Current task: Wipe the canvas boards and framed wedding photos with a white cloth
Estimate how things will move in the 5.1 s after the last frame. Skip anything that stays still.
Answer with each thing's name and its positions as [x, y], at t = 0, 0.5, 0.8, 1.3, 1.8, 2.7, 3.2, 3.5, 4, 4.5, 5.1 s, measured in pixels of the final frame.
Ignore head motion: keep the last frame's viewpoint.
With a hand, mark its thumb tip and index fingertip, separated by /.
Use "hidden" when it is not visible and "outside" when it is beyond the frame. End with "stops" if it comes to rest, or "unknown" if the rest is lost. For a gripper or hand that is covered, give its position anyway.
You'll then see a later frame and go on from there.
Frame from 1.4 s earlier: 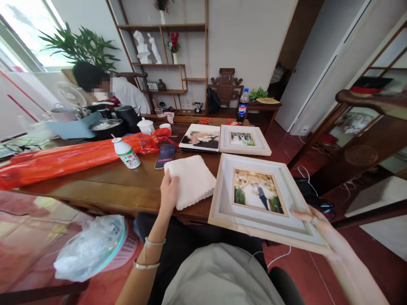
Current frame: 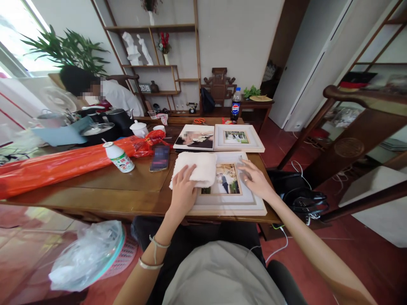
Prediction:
white cloth: [195, 169] [193, 168] [193, 162] [192, 159] [193, 176] [196, 191] [198, 163] [195, 185] [196, 158] [200, 184] [212, 184]
left hand: [194, 186]/[200, 184] [193, 183]/[196, 182] [189, 175]/[195, 168] [191, 168]/[205, 164] [194, 188]/[206, 187] [199, 207]/[213, 203] [203, 175]/[210, 172] [198, 202]/[208, 198] [200, 168]/[208, 164] [207, 200]/[217, 193] [218, 199]/[221, 197]

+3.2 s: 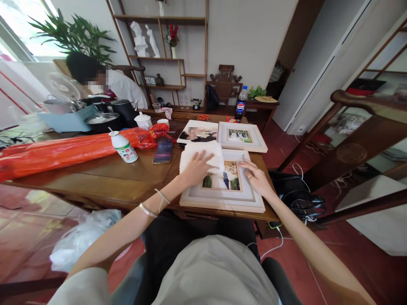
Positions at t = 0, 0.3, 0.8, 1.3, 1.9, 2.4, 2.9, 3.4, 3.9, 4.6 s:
white cloth: [202, 158] [198, 179] [200, 153] [203, 178] [215, 179] [218, 158] [224, 186] [235, 150] [198, 156] [200, 152]
left hand: [206, 170]/[213, 168] [201, 195]/[210, 192] [203, 163]/[211, 160] [209, 195]/[219, 188] [221, 194]/[223, 193] [222, 171]/[231, 166] [228, 201]/[235, 198] [236, 161]/[246, 158] [199, 170]/[209, 169] [204, 164]/[211, 158]

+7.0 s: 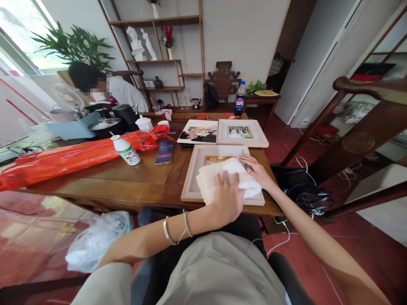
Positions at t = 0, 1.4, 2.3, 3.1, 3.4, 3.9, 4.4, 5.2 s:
white cloth: [227, 179] [203, 153] [197, 176] [198, 161] [202, 185] [202, 151] [198, 171] [203, 175]
left hand: [242, 199]/[242, 191] [205, 166]/[217, 162] [196, 189]/[212, 189] [199, 176]/[212, 171] [201, 203]/[218, 196] [205, 163]/[214, 158] [200, 186]/[212, 181] [206, 188]/[219, 185]

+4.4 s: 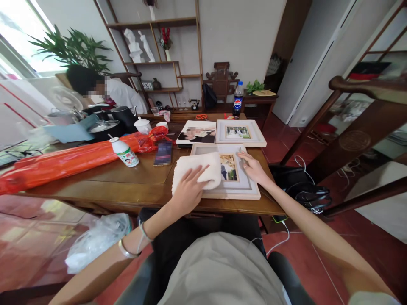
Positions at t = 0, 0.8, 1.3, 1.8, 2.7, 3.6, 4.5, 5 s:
white cloth: [197, 171] [201, 176] [198, 145] [196, 183] [201, 187] [195, 181] [197, 159] [207, 157]
left hand: [199, 186]/[211, 181] [205, 188]/[218, 185] [203, 157]/[211, 148] [199, 198]/[210, 195] [203, 199]/[212, 199] [200, 192]/[209, 189] [205, 169]/[212, 163] [215, 171]/[222, 159]

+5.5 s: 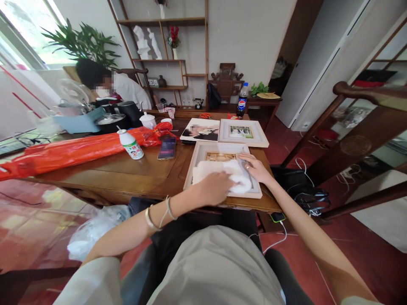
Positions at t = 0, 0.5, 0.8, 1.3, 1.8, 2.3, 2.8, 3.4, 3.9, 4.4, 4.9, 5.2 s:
white cloth: [222, 176] [217, 150] [232, 145] [219, 162] [229, 177] [203, 147] [203, 170] [207, 165] [202, 147] [208, 175] [207, 151] [213, 152]
left hand: [226, 187]/[234, 185] [222, 159]/[230, 156] [234, 153]/[242, 153] [224, 172]/[231, 170] [231, 190]/[241, 186] [201, 156]/[215, 155] [205, 183]/[216, 177] [208, 172]/[220, 169] [202, 160]/[211, 154] [212, 186]/[225, 183] [211, 161]/[221, 152] [218, 161]/[226, 158]

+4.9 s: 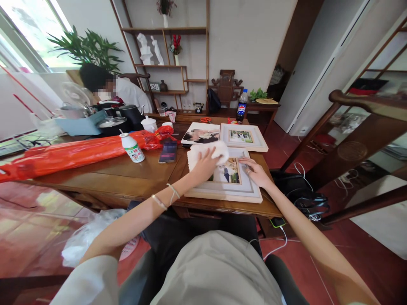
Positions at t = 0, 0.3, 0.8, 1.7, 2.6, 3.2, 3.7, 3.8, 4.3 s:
white cloth: [208, 155] [214, 156] [219, 176] [232, 186] [222, 150] [203, 183] [201, 150] [200, 154] [204, 172]
left hand: [212, 165]/[221, 157] [218, 165]/[226, 162] [222, 187]/[233, 183] [243, 199]/[244, 196] [226, 158]/[232, 156] [206, 196]/[221, 192] [205, 160]/[212, 153] [205, 164]/[213, 159] [209, 187]/[218, 179]

